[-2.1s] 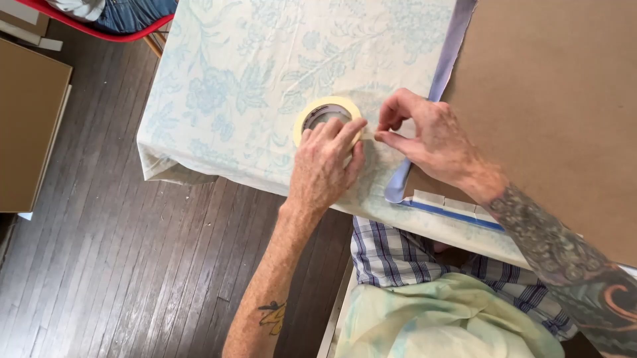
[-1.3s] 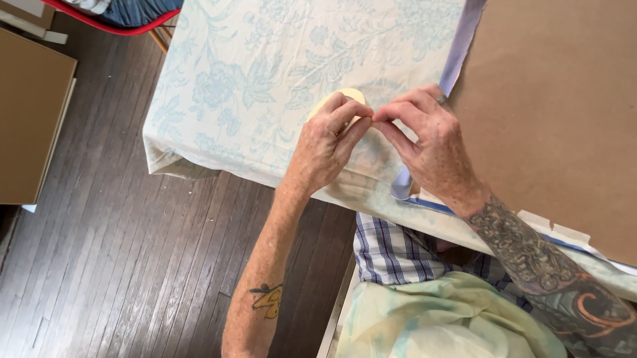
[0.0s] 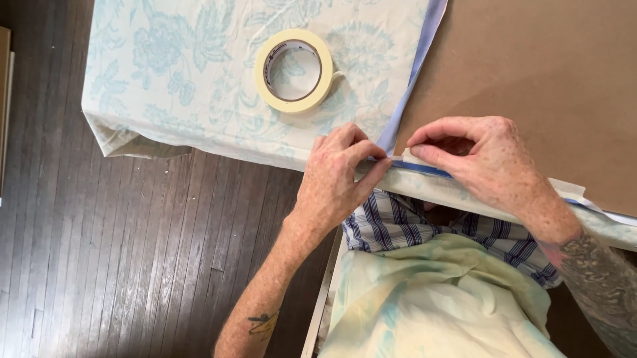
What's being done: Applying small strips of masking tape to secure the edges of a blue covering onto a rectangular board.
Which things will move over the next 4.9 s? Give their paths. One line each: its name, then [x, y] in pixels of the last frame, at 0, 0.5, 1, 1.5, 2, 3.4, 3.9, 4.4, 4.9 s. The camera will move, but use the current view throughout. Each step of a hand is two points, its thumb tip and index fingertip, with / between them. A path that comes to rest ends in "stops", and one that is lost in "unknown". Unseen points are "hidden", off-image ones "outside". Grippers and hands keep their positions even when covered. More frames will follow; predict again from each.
small strip of masking tape: [410, 154] [402, 158] [398, 157] [394, 156] [394, 156] [401, 154] stops
right hand: [413, 149]/[408, 149] [404, 156]/[406, 144] [398, 157]/[408, 142] [399, 157]/[408, 142] [393, 158]/[409, 145] [403, 155]/[415, 144] [413, 153]/[398, 141] [411, 156]/[398, 146] [403, 163]/[395, 148]

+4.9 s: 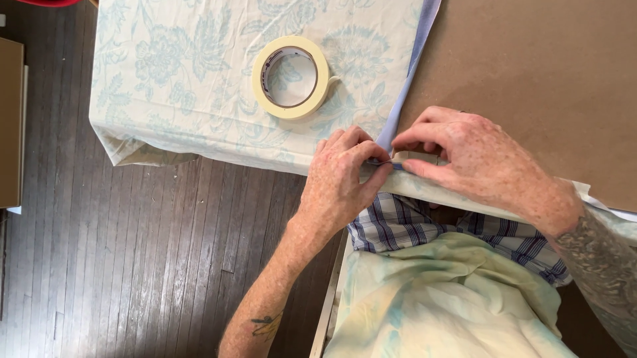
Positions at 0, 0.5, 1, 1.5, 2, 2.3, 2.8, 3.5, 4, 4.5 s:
left hand: [391, 165]/[384, 162] [381, 164]/[374, 159] [385, 180]/[394, 168] [382, 180]/[393, 169] [385, 176]/[393, 168] [381, 177]/[394, 163] [386, 180]/[396, 156] [364, 192]/[391, 165] [365, 191]/[389, 161] [388, 189]/[404, 153]
right hand: [402, 165]/[394, 150] [395, 160]/[404, 158] [394, 157]/[406, 158] [397, 157]/[406, 159] [395, 160]/[410, 138] [400, 153]/[411, 135] [404, 156]/[425, 141] [423, 140]/[397, 143] [406, 145]/[397, 148] [470, 172]/[456, 159]

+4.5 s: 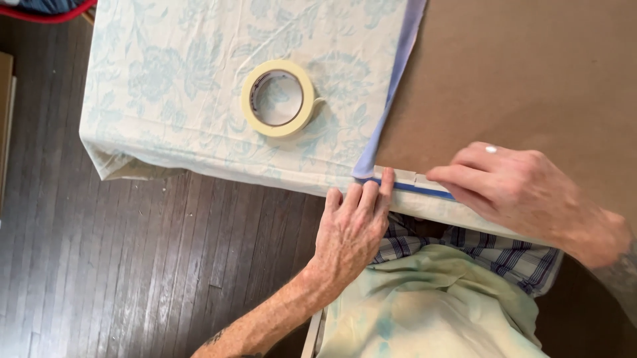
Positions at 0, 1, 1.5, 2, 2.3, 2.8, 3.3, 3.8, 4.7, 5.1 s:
roll of masking tape: [278, 97] [281, 92] [344, 137] [321, 135] [329, 133] [336, 136] [344, 139] [354, 137] [306, 113] [306, 113]
small strip of masking tape: hidden hidden hidden hidden hidden hidden hidden [398, 138] outside outside
left hand: [372, 203]/[387, 169] [305, 124]/[304, 97] [372, 170]/[375, 139] [359, 145]/[362, 131] [365, 136]/[365, 131] [355, 139]/[366, 137] [365, 150]/[379, 137] [378, 142]/[387, 142] [459, 189]/[473, 165] [558, 232]/[584, 218]
right hand: [447, 186]/[434, 174] [548, 160]/[541, 142] [391, 152]/[392, 123] [377, 142]/[377, 112] [373, 139]/[371, 129] [365, 141]/[365, 135] [382, 143]/[383, 134] [386, 144]/[388, 133] [568, 306]/[605, 281] outside

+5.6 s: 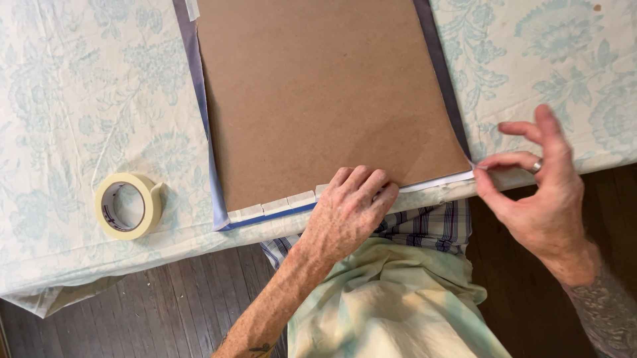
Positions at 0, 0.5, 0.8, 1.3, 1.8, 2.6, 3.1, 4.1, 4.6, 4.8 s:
small strip of masking tape: hidden hidden hidden [397, 153] [405, 148] [415, 120] [412, 127] [391, 200] [388, 194] [386, 195]
left hand: [377, 186]/[387, 188] [384, 189]/[386, 191] [388, 188]/[389, 189] [392, 183]/[387, 189] [393, 183]/[386, 186] [407, 219]/[391, 192] [405, 209]/[392, 181] [389, 208]/[382, 204] [365, 203]/[384, 179] [387, 212]/[379, 190]
right hand: [479, 170]/[542, 107] [493, 165]/[543, 108] [463, 192]/[478, 157] [410, 187]/[408, 176] [419, 189]/[414, 159] [419, 180]/[421, 127] [420, 184]/[421, 126] [397, 202]/[404, 195] [398, 197]/[404, 192] [399, 196]/[404, 191]

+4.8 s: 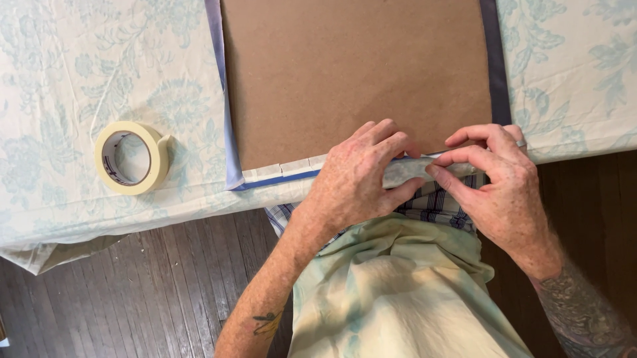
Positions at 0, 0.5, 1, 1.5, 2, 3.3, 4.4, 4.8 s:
small strip of masking tape: [418, 164] [422, 159] [420, 154] [417, 151] [428, 152] [423, 150] stops
left hand: [419, 181]/[412, 157] [413, 152]/[410, 156] [411, 149]/[407, 156] [395, 151]/[412, 148] [412, 149]/[406, 155] [416, 146]/[400, 149] [408, 145]/[406, 150] [406, 149]/[402, 151]
right hand: [431, 166]/[438, 160] [429, 159]/[436, 157] [429, 151]/[436, 152] [430, 149]/[436, 149] [434, 165]/[439, 131] [425, 155]/[439, 147] stops

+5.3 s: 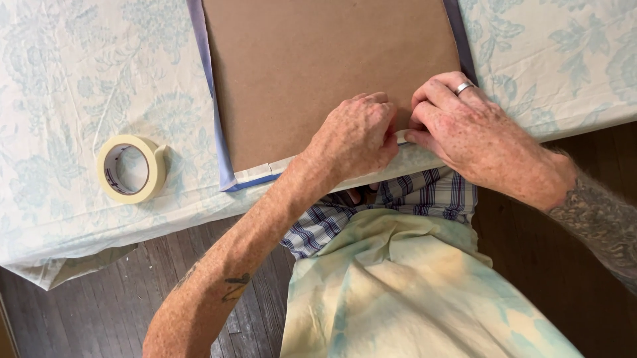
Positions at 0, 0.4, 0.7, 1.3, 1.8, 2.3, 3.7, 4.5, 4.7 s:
left hand: [389, 135]/[382, 135] [391, 136]/[383, 131] [397, 136]/[380, 137] [386, 144]/[381, 103] [385, 144]/[370, 137] [352, 129]/[345, 134] [358, 155]/[350, 137] stops
right hand: [406, 137]/[426, 129] [403, 135]/[424, 123] [402, 137]/[426, 120] [403, 137]/[428, 122] [410, 134]/[431, 119] [408, 134]/[405, 122] [396, 126]/[389, 123] [391, 143]/[387, 138] [387, 138]/[385, 127]

